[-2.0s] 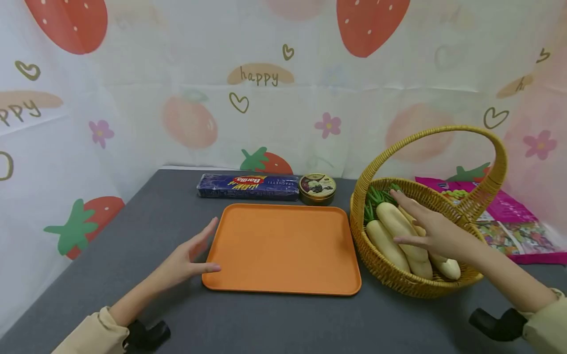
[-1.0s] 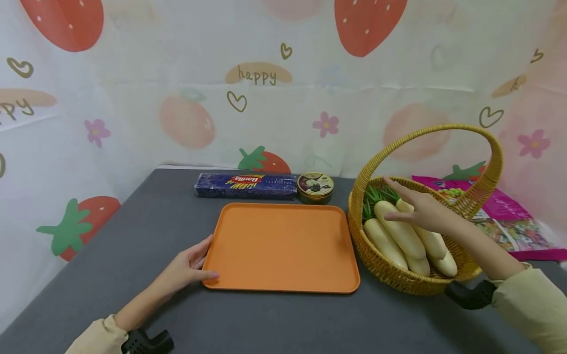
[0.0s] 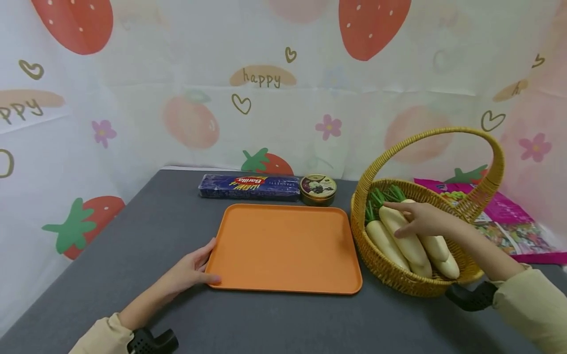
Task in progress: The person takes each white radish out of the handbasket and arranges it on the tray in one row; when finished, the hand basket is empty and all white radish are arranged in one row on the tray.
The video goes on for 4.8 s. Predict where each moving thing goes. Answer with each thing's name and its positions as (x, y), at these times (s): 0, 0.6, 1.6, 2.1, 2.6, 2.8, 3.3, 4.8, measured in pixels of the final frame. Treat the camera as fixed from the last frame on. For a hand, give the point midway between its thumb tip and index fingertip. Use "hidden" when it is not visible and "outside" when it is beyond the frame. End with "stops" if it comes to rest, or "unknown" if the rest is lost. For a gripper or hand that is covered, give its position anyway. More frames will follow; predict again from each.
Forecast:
white radish with green top: (403, 235) (405, 237) (403, 234) (404, 221) (405, 222) (404, 228) (406, 245) (369, 288)
right hand: (376, 217) (375, 223) (376, 219) (382, 202) (387, 202) (389, 208) (391, 222) (355, 254)

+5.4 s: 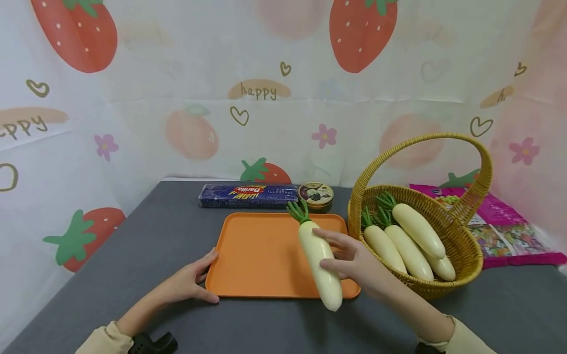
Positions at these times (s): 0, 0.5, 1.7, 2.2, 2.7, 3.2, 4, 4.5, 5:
white radish with green top: (321, 264) (293, 240) (248, 239) (238, 246) (233, 254) (226, 255) stops
right hand: (309, 240) (290, 218) (246, 220) (235, 227) (228, 234) (225, 234) (220, 236) (219, 237) (223, 231)

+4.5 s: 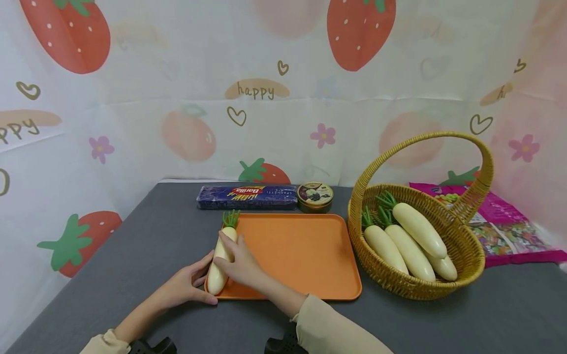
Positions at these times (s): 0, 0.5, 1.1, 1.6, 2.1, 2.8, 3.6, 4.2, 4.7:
right hand: (218, 240) (221, 233) (264, 231) (320, 206) (357, 201) (391, 181) (388, 200) (388, 215) (393, 208)

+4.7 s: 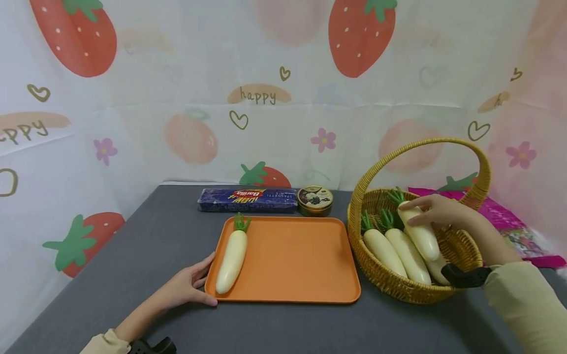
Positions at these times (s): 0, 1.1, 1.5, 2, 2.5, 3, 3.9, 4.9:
white radish with green top: (419, 230) (427, 243) (425, 282) (405, 297) (365, 285) (319, 264) (273, 249) (256, 260)
right hand: (392, 212) (403, 214) (399, 244) (379, 261) (344, 251) (305, 236) (264, 225) (249, 236)

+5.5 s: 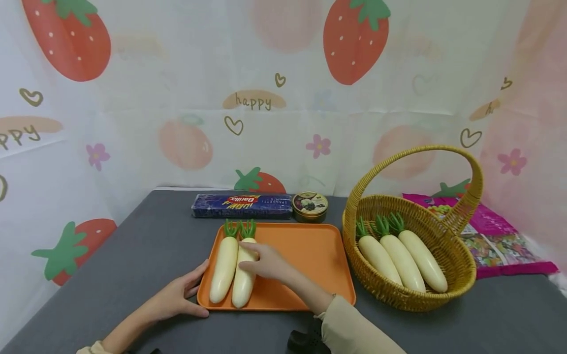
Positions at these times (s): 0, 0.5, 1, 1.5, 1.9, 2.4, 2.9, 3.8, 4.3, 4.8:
right hand: (237, 247) (237, 250) (246, 246) (282, 230) (313, 223) (351, 226) (353, 209) (349, 219) (349, 229) (353, 240)

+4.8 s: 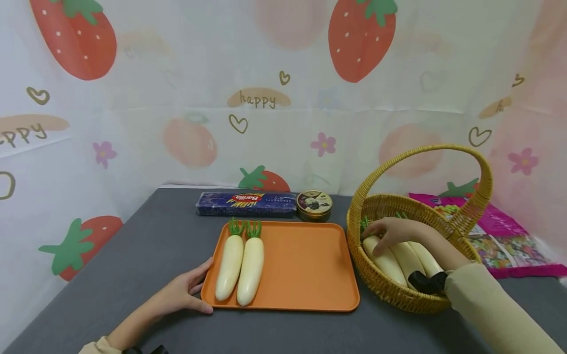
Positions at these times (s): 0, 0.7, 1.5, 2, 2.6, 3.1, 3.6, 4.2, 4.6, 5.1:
white radish with green top: (384, 261) (386, 261) (391, 242) (403, 247) (411, 263) (411, 289) (414, 319) (360, 306) (329, 293) (299, 274)
right hand: (358, 240) (358, 244) (371, 217) (383, 217) (390, 227) (387, 244) (383, 268) (336, 259) (311, 253) (289, 238)

